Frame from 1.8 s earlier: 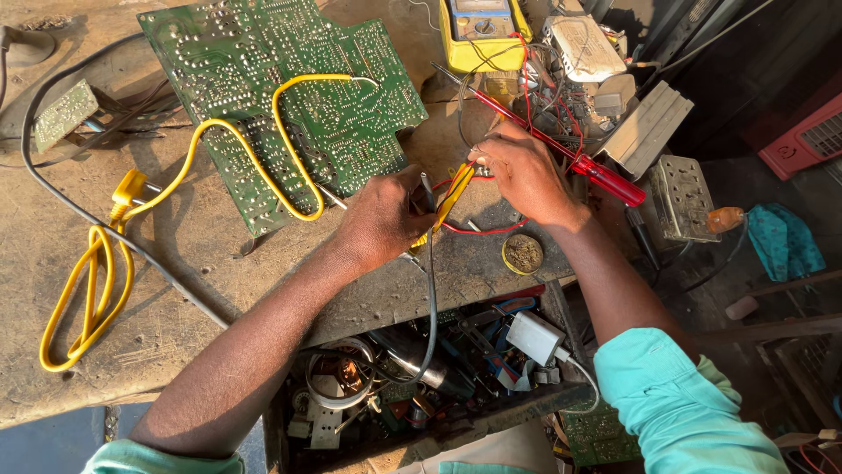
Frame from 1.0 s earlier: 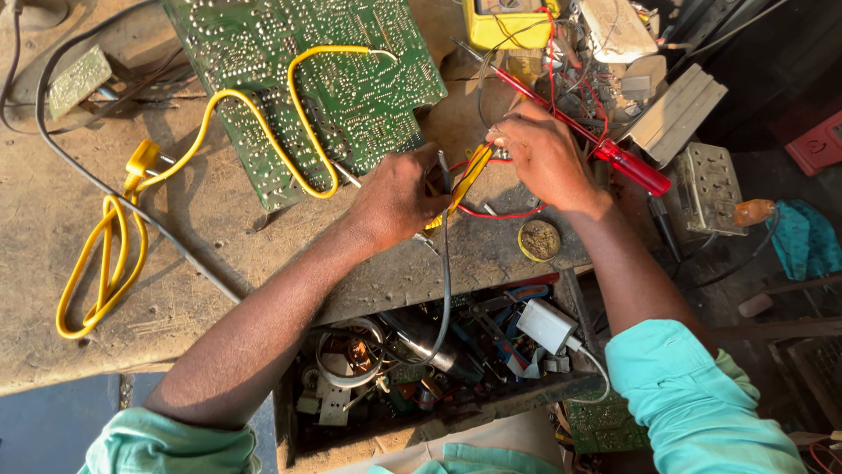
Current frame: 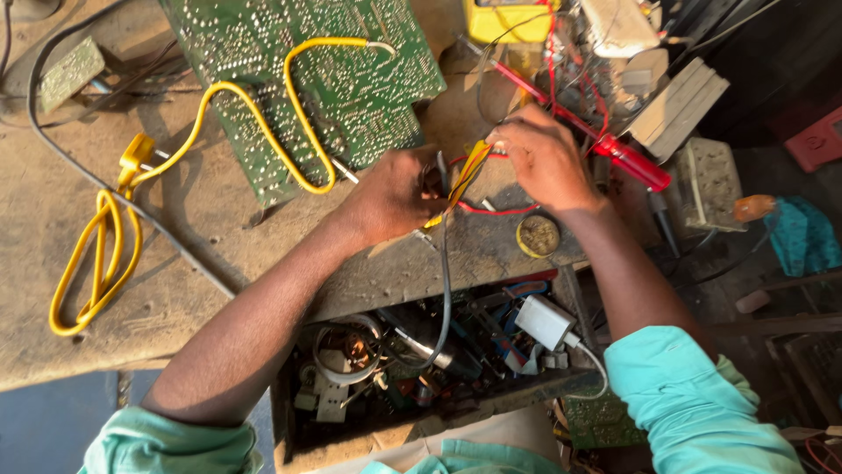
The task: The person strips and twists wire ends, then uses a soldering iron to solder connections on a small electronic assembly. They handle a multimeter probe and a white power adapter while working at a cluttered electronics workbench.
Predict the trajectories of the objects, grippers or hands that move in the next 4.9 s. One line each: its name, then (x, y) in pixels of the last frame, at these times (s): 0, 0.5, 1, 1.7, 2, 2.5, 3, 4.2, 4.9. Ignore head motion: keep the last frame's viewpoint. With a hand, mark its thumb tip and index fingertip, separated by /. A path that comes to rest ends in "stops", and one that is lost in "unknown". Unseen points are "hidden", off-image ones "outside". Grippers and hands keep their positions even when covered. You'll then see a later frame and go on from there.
grey two-core cable: (446, 283) (451, 278) (403, 291) (397, 294) (396, 298) (397, 299) stops
small steel cutter blade: hidden hidden (616, 241) (512, 244) (499, 236) (493, 241) (494, 241) (494, 241) hidden
left hand: (444, 207)/(437, 183) (450, 200)/(442, 180) (467, 212)/(480, 190) (471, 225)/(488, 218) (473, 231)/(487, 219) (475, 232)/(489, 223) (476, 231)/(488, 230) (477, 228)/(491, 223) (478, 234)/(490, 230)
right hand: (509, 143)/(496, 136) (523, 135)/(508, 127) (599, 231)/(599, 227) (534, 264)/(524, 245) (523, 250)/(515, 234) (521, 252)/(508, 237) (518, 244)/(506, 239) (509, 249)/(500, 236) (505, 249)/(505, 247)

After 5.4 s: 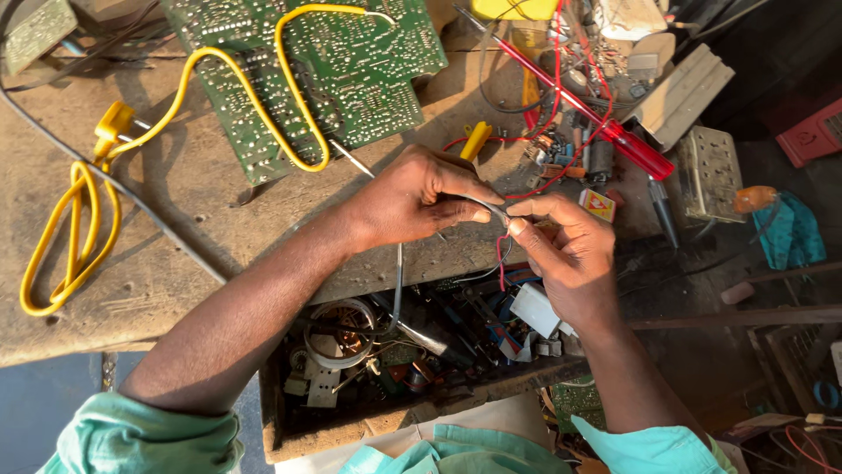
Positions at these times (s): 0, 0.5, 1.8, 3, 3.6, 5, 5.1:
grey two-core cable: (399, 280) (401, 284) (405, 266) (403, 292) (432, 264) (437, 256) (441, 266)
left hand: (486, 222)/(505, 205) (488, 222)/(501, 211) (491, 252)/(490, 124) (497, 281)/(506, 183) (500, 180)/(512, 174) (459, 94)/(473, 88) (457, 102)/(468, 96)
right hand: (513, 228)/(512, 217) (516, 224)/(516, 222) (500, 119)/(502, 133) (614, 140)/(581, 148) (539, 163)/(536, 149) (501, 316)/(490, 298) (490, 326)/(493, 296)

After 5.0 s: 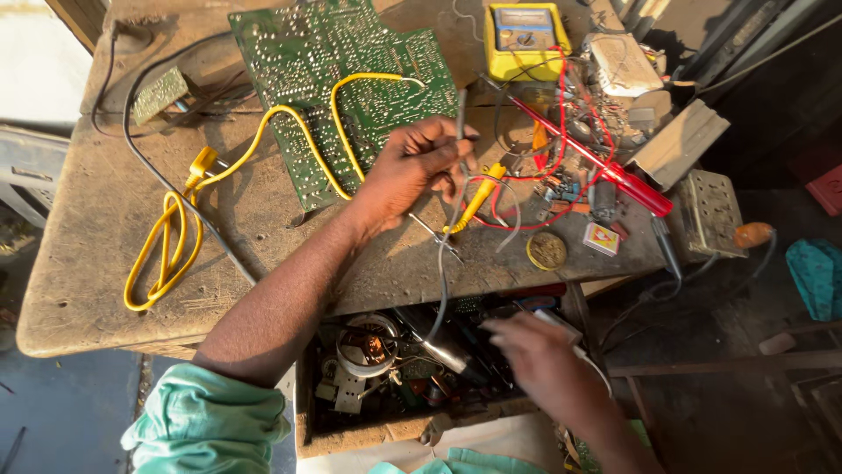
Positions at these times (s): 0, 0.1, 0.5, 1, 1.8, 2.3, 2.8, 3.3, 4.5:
grey two-core cable: (442, 279) (444, 288) (482, 373) (487, 443) outside (462, 424) (435, 465) (347, 415) (371, 430)
left hand: (461, 144)/(473, 139) (458, 150)/(468, 145) (475, 303)/(479, 302) (473, 409)/(502, 389) outside outside outside (454, 406)/(485, 411) (499, 462)/(542, 463)
right hand: (503, 339)/(493, 322) (491, 348)/(494, 320) (528, 309)/(499, 301) (581, 424)/(546, 404) outside outside outside (681, 404)/(626, 376) outside

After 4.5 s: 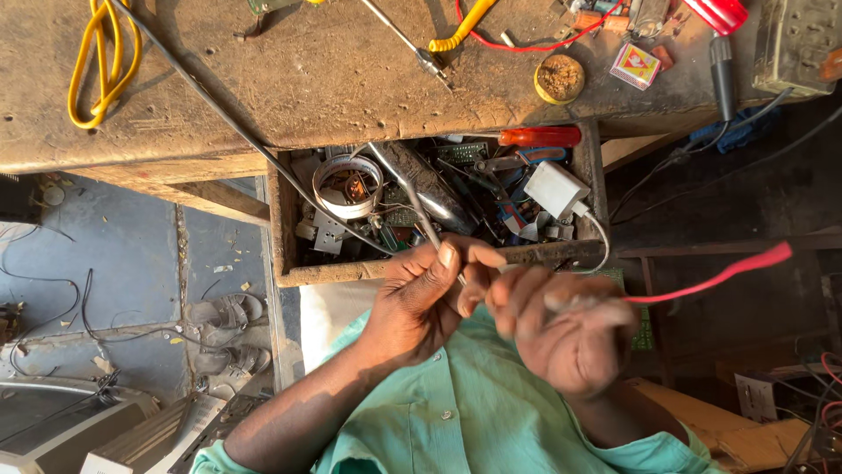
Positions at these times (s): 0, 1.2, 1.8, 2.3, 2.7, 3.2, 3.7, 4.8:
grey two-core cable: (303, 195) (359, 230) (313, 177) (284, 171) (275, 163) (274, 153) (271, 154) (267, 147)
left hand: (443, 250)/(492, 261) (442, 468)/(426, 473) (421, 205)/(475, 201) (494, 249)/(498, 216) (440, 165)/(442, 152) (434, 44)/(421, 18) (443, 37)/(428, 8) (434, 30)/(433, 19)
right hand: (616, 310)/(552, 304) (599, 400)/(618, 447) (626, 199)/(591, 221) (582, 171)/(546, 167) (580, 63)/(585, 57) outside outside unknown

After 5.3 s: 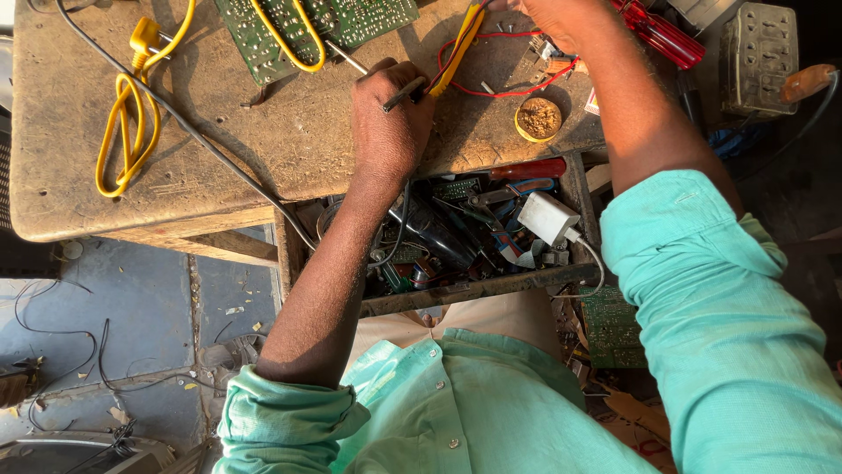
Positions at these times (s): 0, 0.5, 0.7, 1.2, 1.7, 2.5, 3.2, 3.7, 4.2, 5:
grey two-core cable: (279, 208) (283, 216) (288, 234) (320, 271) (315, 282) (294, 258) (286, 259) (296, 262) (299, 262) (314, 259)
left hand: (427, 95)/(425, 85) (425, 109)/(416, 95) (438, 190)/(438, 178) (510, 304)/(506, 282) (482, 301)/(495, 294) (441, 315)/(455, 285) (457, 298)/(456, 271) (462, 302)/(467, 278) (465, 302)/(481, 289) (487, 303)/(497, 269)

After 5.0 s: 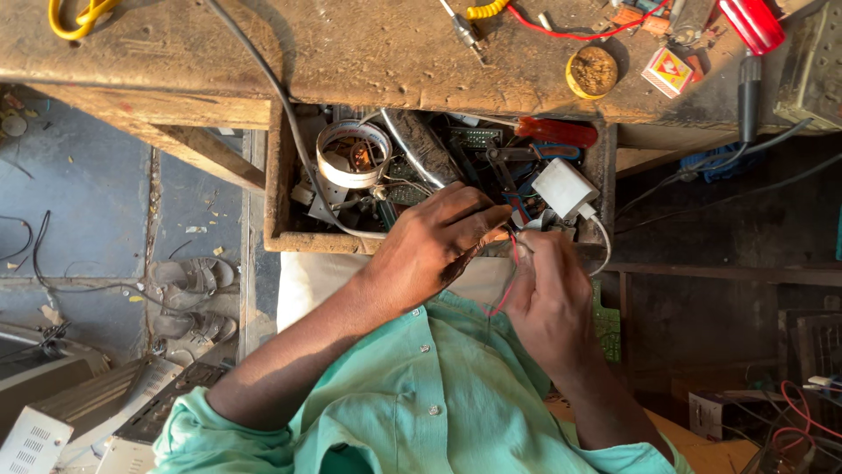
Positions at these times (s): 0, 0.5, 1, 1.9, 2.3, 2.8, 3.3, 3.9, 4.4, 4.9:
grey two-core cable: (305, 158) (320, 158) (321, 150) (331, 155) (323, 170) (330, 171) (342, 171) (320, 166) (325, 160) (321, 167)
small steel cutter blade: (514, 232) hidden hidden (752, 201) (534, 233) (534, 246) hidden hidden hidden (535, 231)
left hand: (486, 247)/(507, 210) (527, 349)/(516, 211) (504, 323)/(514, 199) (509, 328)/(491, 267) (499, 270)/(521, 246) (515, 284)/(530, 258) (527, 234)/(534, 251) (490, 155)/(495, 190) (517, 251)/(537, 222) (500, 261)/(527, 245)
right hand: (532, 253)/(527, 241) (533, 242)/(529, 250) (532, 221)/(536, 232) (753, 205)/(723, 192) (532, 260)/(552, 222) (542, 238)/(548, 229) (546, 264)/(533, 251) (514, 286)/(512, 278) (582, 258)/(574, 254) (550, 251)/(554, 233)

